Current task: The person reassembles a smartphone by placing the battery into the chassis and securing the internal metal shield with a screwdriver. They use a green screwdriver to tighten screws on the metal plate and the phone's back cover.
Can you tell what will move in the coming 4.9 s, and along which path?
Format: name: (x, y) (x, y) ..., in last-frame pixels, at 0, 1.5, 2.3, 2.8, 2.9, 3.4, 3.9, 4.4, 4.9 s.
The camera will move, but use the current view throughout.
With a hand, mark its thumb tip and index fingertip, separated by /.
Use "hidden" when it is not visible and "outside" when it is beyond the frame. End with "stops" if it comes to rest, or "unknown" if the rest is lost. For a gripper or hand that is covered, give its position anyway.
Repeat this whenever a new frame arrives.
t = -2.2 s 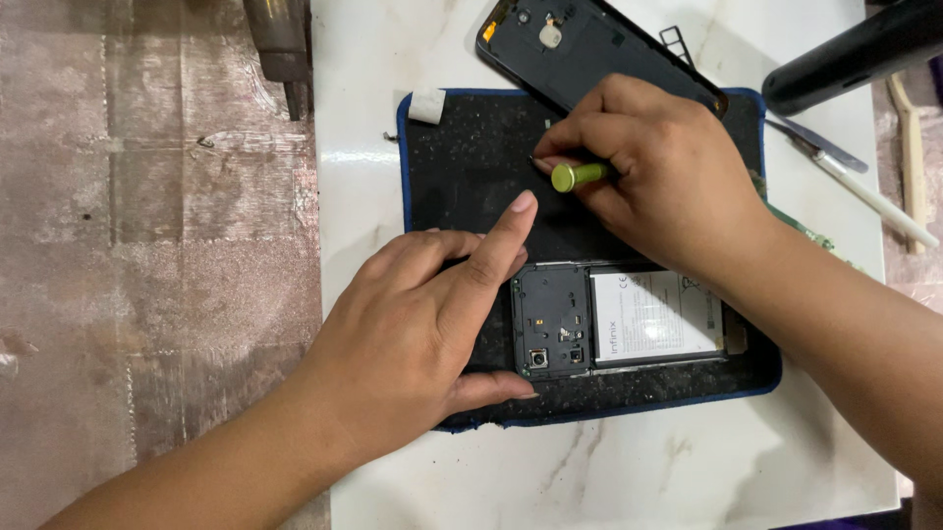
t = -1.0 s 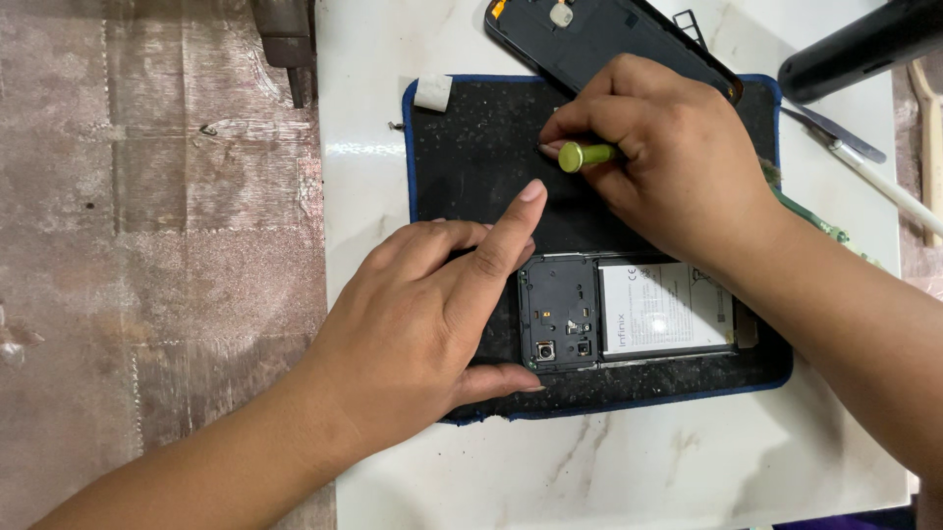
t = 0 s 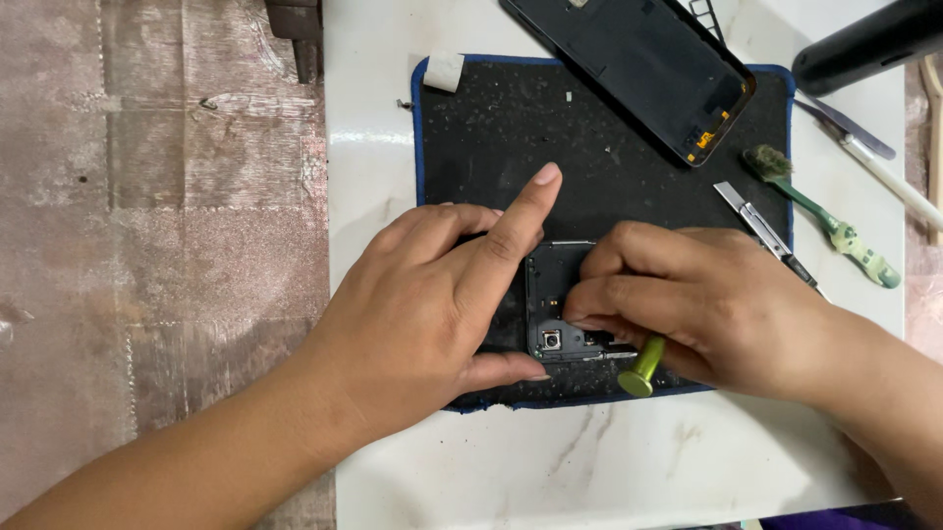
green precision screwdriver: (645, 364) (689, 319) (693, 323) (646, 348) (650, 348) (651, 354) (621, 327) (589, 318) (662, 258)
right hand: (612, 332)/(586, 311) (647, 340)/(663, 292) (629, 388)/(615, 339) (622, 428)/(611, 376) (618, 418)/(610, 368) (622, 431)/(614, 384) (608, 376)/(613, 340) (595, 366)/(624, 300) (625, 288)/(694, 203)

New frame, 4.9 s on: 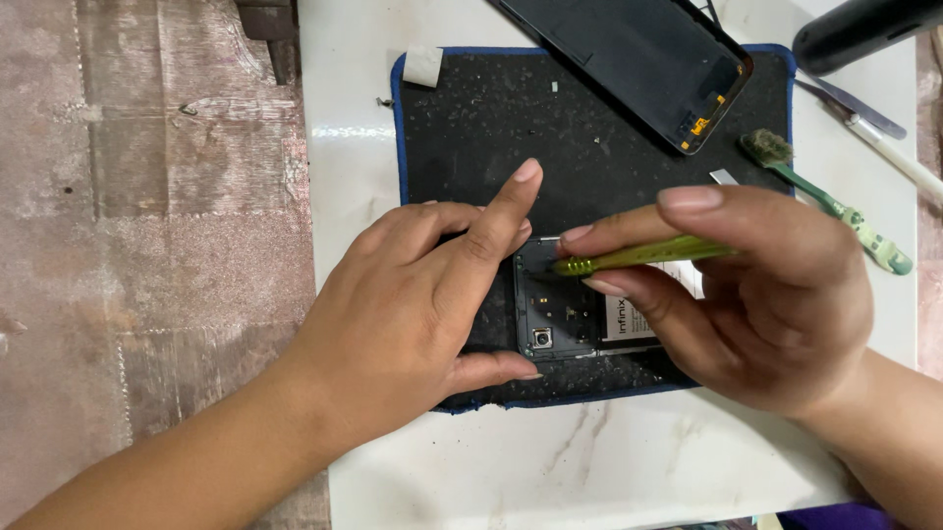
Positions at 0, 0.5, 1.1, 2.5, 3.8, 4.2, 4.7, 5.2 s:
green precision screwdriver: (648, 253) (567, 274) hidden hidden (578, 304) (556, 310) (579, 330) (582, 327)
right hand: (614, 282)/(676, 197) (568, 291)/(606, 223) (589, 311)/(594, 279) (593, 344)/(591, 255) (571, 326)/(591, 254) (570, 327)/(582, 263) (557, 408)/(545, 371) (576, 404)/(554, 357)

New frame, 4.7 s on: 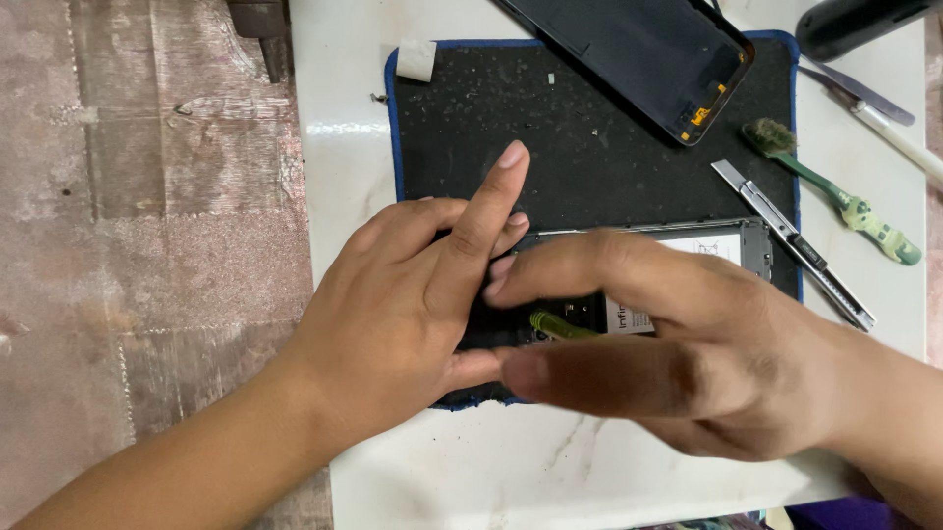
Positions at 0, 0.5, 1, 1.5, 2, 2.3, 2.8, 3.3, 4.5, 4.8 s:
green precision screwdriver: (569, 330) (572, 327) (567, 319) (574, 331) (725, 204) (830, 115) (597, 159) (535, 146) (583, 251) (694, 150)
left hand: (526, 380)/(511, 152) (530, 382)/(513, 152) (529, 381)/(511, 149) (517, 379)/(512, 154) (530, 386)/(514, 157) (531, 392)/(514, 171) (531, 393)/(514, 169) (529, 395)/(506, 164) (530, 395)/(498, 166) (527, 392)/(499, 169)
right hand: (547, 409)/(531, 373) (567, 405)/(541, 358) (557, 409)/(543, 353) (554, 408)/(530, 365) (574, 332)/(583, 266) (787, 129)/(763, 126) (623, 169)/(586, 138) (562, 136)/(546, 121) (570, 259)/(538, 230) (656, 182)/(638, 154)

